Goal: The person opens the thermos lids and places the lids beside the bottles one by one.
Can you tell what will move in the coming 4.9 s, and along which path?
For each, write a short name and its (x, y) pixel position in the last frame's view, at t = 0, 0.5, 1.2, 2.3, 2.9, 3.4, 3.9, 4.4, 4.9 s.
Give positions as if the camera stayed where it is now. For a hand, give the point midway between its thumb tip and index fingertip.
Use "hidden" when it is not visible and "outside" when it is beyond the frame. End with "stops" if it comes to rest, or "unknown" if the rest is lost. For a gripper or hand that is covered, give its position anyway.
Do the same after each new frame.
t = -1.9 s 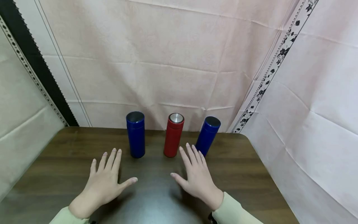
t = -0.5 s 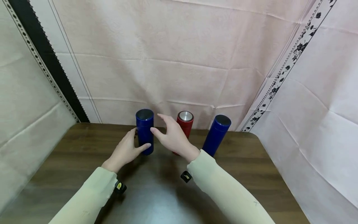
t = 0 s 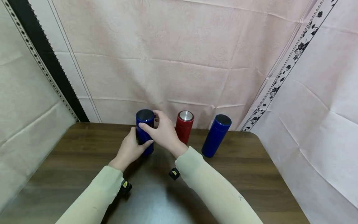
blue thermos bottle: (145, 138) (146, 142) (150, 158) (145, 160) (148, 157) (149, 164) (143, 162) (144, 163) (147, 166)
blue thermos lid: (145, 117) (148, 122) (170, 146) (178, 159) (182, 157) (180, 162) (178, 161) (178, 162) (177, 165)
left hand: (145, 135) (147, 139) (150, 156) (153, 161) (155, 159) (155, 164) (152, 162) (151, 163) (153, 166)
right hand: (145, 118) (144, 122) (168, 146) (174, 157) (178, 155) (176, 161) (173, 156) (173, 159) (171, 165)

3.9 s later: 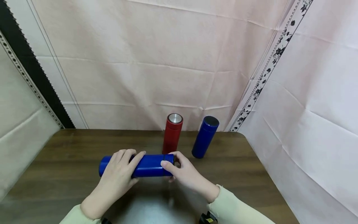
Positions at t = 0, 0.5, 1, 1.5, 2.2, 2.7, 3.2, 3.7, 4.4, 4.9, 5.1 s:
right hand: (163, 159) (163, 162) (161, 168) (167, 158) (162, 162) (164, 161) (162, 166) (165, 162) (165, 162) (165, 165) (164, 167)

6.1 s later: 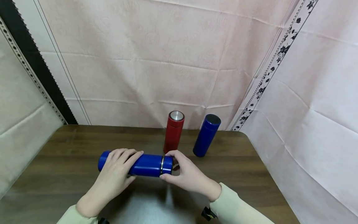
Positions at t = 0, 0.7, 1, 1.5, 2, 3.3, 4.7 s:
blue thermos bottle: (132, 164) (130, 160) (132, 153) (131, 141) (133, 132) (128, 131) (128, 131)
blue thermos lid: (168, 166) (172, 165) (175, 164) (169, 167) (160, 165) (142, 167) (143, 171)
left hand: (139, 165) (134, 159) (133, 154) (130, 141) (133, 130) (127, 129) (124, 128)
right hand: (162, 166) (165, 164) (168, 161) (165, 163) (155, 164) (138, 170) (148, 165)

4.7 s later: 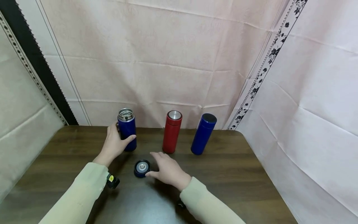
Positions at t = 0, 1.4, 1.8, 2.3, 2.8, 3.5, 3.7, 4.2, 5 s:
red thermos bottle: (171, 136) (171, 136) (171, 136) (171, 135) (172, 138) (176, 145) (174, 147) (163, 155) (147, 158)
red thermos lid with silver top: (174, 118) (174, 118) (174, 118) (174, 116) (176, 120) (186, 130) (187, 131) (185, 143) (178, 151)
left hand: (124, 127) (154, 132) (166, 130) (170, 129) (171, 133) (178, 142) (178, 146) (169, 156) (156, 157)
right hand: (147, 163) (179, 124) (177, 119) (172, 117) (174, 121) (185, 130) (186, 132) (184, 143) (172, 150)

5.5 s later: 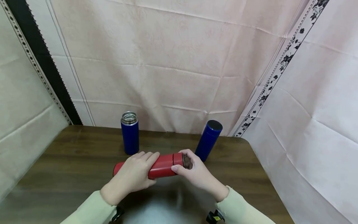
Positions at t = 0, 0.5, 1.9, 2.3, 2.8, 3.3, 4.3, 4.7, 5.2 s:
red thermos bottle: (149, 167) (151, 168) (143, 169) (142, 167) (144, 166) (144, 168) (144, 170) stops
red thermos lid with silver top: (178, 162) (179, 164) (173, 167) (171, 163) (175, 166) (175, 168) stops
right hand: (173, 161) (173, 164) (172, 167) (171, 162) (174, 166) stops

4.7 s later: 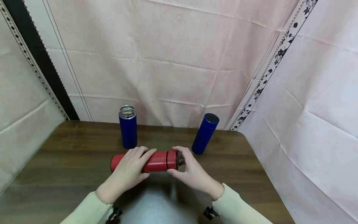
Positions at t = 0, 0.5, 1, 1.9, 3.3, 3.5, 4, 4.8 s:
red thermos bottle: (142, 162) (142, 163) (142, 162) (142, 164) (144, 160) (144, 160) (142, 158) (152, 136)
red thermos lid with silver top: (173, 160) (172, 160) (173, 161) (174, 162) (175, 165) (175, 167) (177, 164) (181, 162)
left hand: (153, 161) (152, 162) (153, 160) (153, 163) (153, 162) (153, 163) (151, 160) (156, 137)

